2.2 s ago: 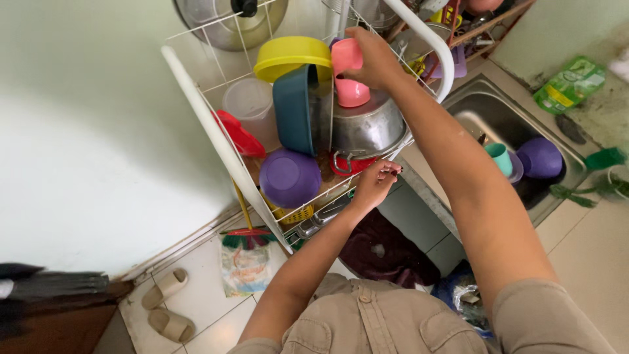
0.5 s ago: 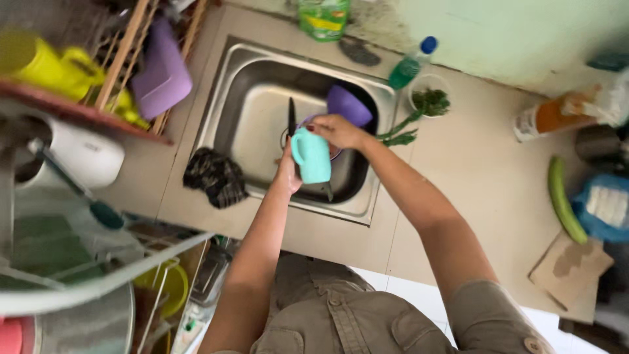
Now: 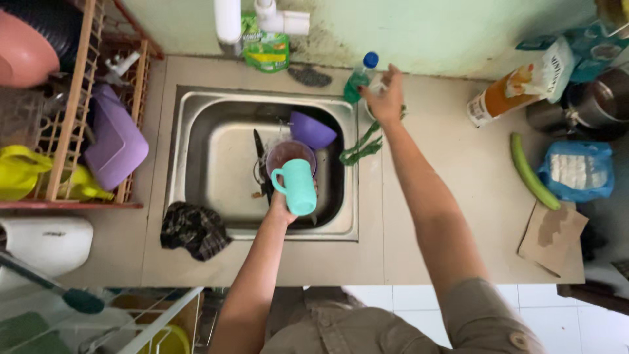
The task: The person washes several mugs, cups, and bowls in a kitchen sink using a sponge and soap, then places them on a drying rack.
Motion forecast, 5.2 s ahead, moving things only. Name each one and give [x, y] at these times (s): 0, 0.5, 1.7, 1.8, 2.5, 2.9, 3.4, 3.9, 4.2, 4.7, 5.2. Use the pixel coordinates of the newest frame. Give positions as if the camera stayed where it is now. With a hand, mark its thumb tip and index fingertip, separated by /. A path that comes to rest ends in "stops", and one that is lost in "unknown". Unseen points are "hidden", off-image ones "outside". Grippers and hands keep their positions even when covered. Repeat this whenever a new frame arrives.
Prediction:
turquoise plastic mug: [298, 187] [292, 188] [312, 190] [314, 191] [312, 195] [305, 189] [299, 188] [296, 176] [303, 186] [302, 199] [333, 211]
green dish soap bottle with blue cap: [360, 80] [346, 98] [421, 134] [428, 142] stops
green mesh scouring pad: [362, 148] [362, 148] [362, 148] [362, 148] [371, 131] [378, 103] [373, 109] [340, 133] [321, 166] [328, 176] [360, 183]
left hand: [282, 171]/[306, 174] [276, 172]/[300, 173] [297, 171]/[320, 176] [300, 170]/[322, 176] [295, 172]/[319, 175] [287, 171]/[312, 171] [280, 169]/[306, 170] [274, 162]/[297, 159] [287, 165]/[281, 149] [310, 195]/[288, 170] [338, 221]/[318, 186]
right hand: [363, 88]/[388, 69] [371, 89]/[363, 91] [413, 128]/[436, 120] [421, 136]/[448, 128] [357, 148]/[355, 145] [383, 104]/[380, 95] [380, 102]/[380, 100] [346, 111]/[342, 112] [317, 155]/[315, 147] [317, 180]/[313, 178] [350, 183]/[349, 192]

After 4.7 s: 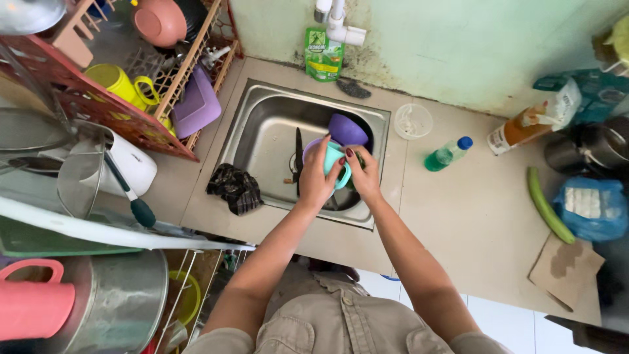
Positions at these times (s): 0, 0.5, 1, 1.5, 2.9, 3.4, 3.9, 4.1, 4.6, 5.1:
turquoise plastic mug: [335, 163] [358, 182] [365, 180] [361, 171] [334, 157] [352, 184] [351, 172] [368, 186] [356, 184] [359, 173]
green mesh scouring pad: [358, 158] [383, 175] [383, 171] hidden [351, 148] [391, 142] [375, 157] hidden hidden hidden
left hand: [342, 161]/[328, 137] [361, 193]/[350, 158] [367, 193]/[361, 157] [365, 182]/[356, 147] [339, 150]/[351, 151] [355, 184]/[359, 168] [355, 185]/[359, 156] [365, 199]/[377, 170] [354, 201]/[369, 169] [356, 190]/[372, 157]
right hand: [349, 153]/[345, 154] [375, 169]/[372, 177] [384, 171]/[378, 174] [378, 160]/[374, 165] [341, 153]/[347, 145] [400, 128]/[395, 134] [349, 181]/[360, 165] [347, 181]/[347, 179] [342, 178]/[351, 183] [350, 203]/[350, 190]

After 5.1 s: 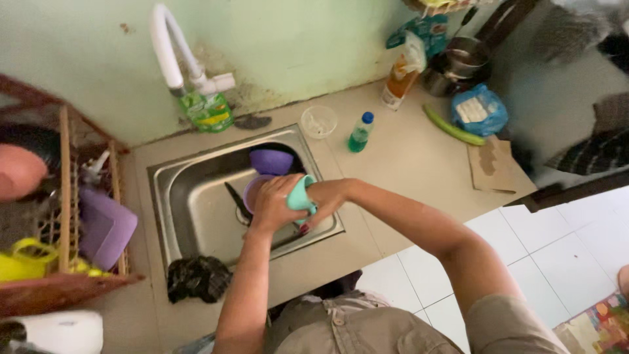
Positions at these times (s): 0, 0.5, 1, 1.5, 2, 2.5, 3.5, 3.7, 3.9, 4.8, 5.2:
turquoise plastic mug: [301, 196] [291, 193] [305, 210] [299, 198] [296, 202] [298, 201] [303, 188] [283, 182] [291, 195] [282, 188] [292, 178]
green mesh scouring pad: hidden hidden hidden [303, 180] [301, 182] [303, 163] [312, 148] [294, 174] [297, 175] [317, 181] [313, 167]
left hand: [307, 211]/[302, 177] [300, 205]/[290, 175] [309, 223]/[306, 185] [307, 210]/[292, 175] [284, 184]/[286, 173] [297, 197]/[288, 179] [282, 168]/[293, 165] [271, 165]/[276, 161] [273, 170]/[273, 166] [272, 184]/[266, 161] [290, 169]/[285, 165]
right hand: [309, 226]/[303, 214] [280, 208]/[287, 195] [299, 215]/[286, 212] [287, 196]/[299, 184] [293, 177]/[289, 163] [295, 162]/[295, 161] [296, 147]/[298, 145] [283, 181]/[285, 165] [285, 180]/[283, 167] [305, 174]/[307, 163] [296, 168]/[301, 158]

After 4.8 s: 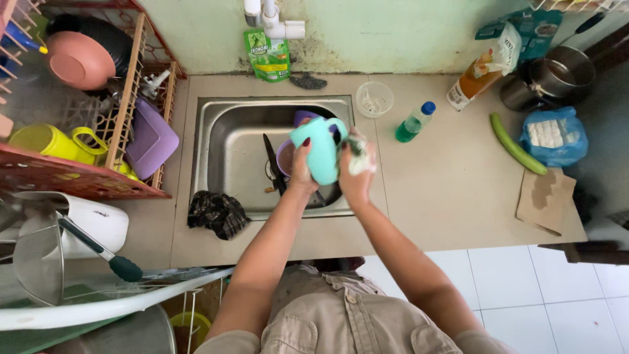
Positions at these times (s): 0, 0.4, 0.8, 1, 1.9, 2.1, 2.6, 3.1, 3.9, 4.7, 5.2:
turquoise plastic mug: [319, 150] [331, 144] [340, 159] [328, 156] [344, 180] [350, 179] [358, 162] [379, 183] [374, 185] [348, 167] [359, 167]
green mesh scouring pad: [357, 153] [357, 138] [374, 128] [352, 139] [370, 146] [381, 134] [379, 162] hidden hidden [367, 165] [392, 170]
left hand: [311, 143]/[312, 119] [332, 135]/[327, 130] [331, 141]/[348, 144] [318, 136]/[336, 136] [341, 165]/[350, 160] [354, 190]/[357, 158] [362, 185]/[365, 153] [373, 200]/[385, 166] [368, 197]/[386, 169] [351, 184]/[352, 151] [359, 181]/[360, 149]
right hand: [347, 143]/[352, 132] [340, 134]/[348, 126] [361, 120]/[361, 113] [339, 137]/[343, 127] [365, 126]/[364, 130] [382, 122]/[383, 119] [357, 179]/[362, 165] [355, 175]/[347, 171] [352, 201]/[346, 190] [354, 167]/[361, 166] [387, 161]/[385, 163]

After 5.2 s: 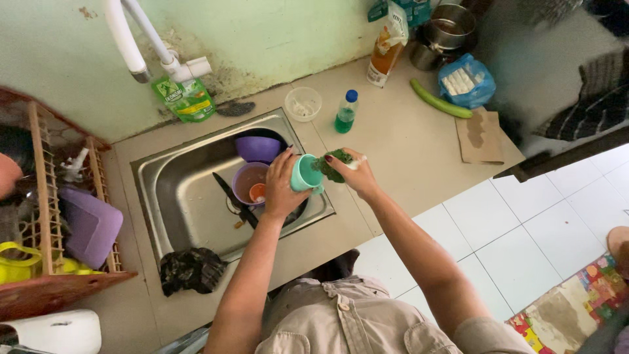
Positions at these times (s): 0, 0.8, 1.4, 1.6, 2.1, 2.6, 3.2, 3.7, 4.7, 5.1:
turquoise plastic mug: [307, 174] [309, 166] [288, 161] [307, 161] [321, 156] [308, 160] [321, 178] [305, 173] [260, 162] [256, 157]
green mesh scouring pad: [336, 165] [330, 169] [312, 158] [302, 133] [332, 145] [318, 148] [322, 157] [325, 165] [308, 110] [305, 103]
left hand: [312, 186]/[300, 157] [312, 161]/[296, 142] [294, 158]/[276, 142] [316, 165]/[289, 138] [332, 172]/[312, 136] [316, 171]/[301, 142] [324, 184]/[322, 160] [314, 184]/[299, 154] [234, 159]/[253, 150] [232, 153]/[248, 148]
right hand: [329, 159]/[329, 161] [323, 170]/[323, 154] [309, 157]/[308, 152] [316, 135]/[301, 140] [334, 141]/[323, 142] [322, 174]/[319, 143] [319, 191]/[308, 187] [316, 165]/[319, 164] [312, 97]/[319, 98] [309, 100]/[315, 89]

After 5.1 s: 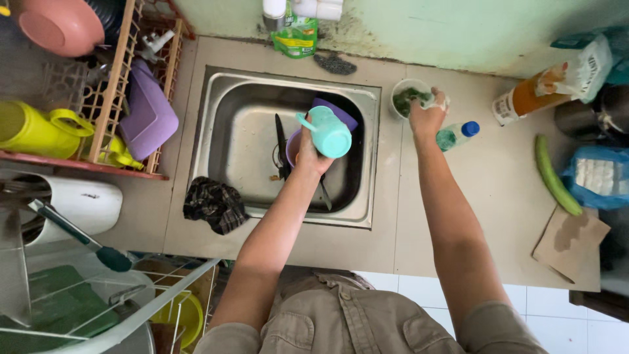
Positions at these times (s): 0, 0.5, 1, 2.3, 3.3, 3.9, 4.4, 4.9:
turquoise plastic mug: [328, 133] [327, 126] [335, 120] [338, 125] [343, 128] [317, 144] [271, 166] [268, 171]
green mesh scouring pad: [410, 99] [400, 101] [361, 114] [362, 161] [381, 142] [407, 83] [412, 92] [412, 92]
left hand: [307, 117]/[325, 118] [308, 108]/[322, 109] [325, 104]/[337, 105] [326, 109]/[340, 112] [329, 117]/[352, 114] [300, 133]/[313, 132] [252, 154]/[269, 148] [247, 161]/[265, 153]
right hand: [416, 99]/[430, 90] [399, 106]/[404, 91] [358, 126]/[367, 105] [360, 160]/[365, 142] [383, 137]/[388, 129] [411, 58]/[409, 56] outside/[333, 9] [319, 57]/[303, 70]

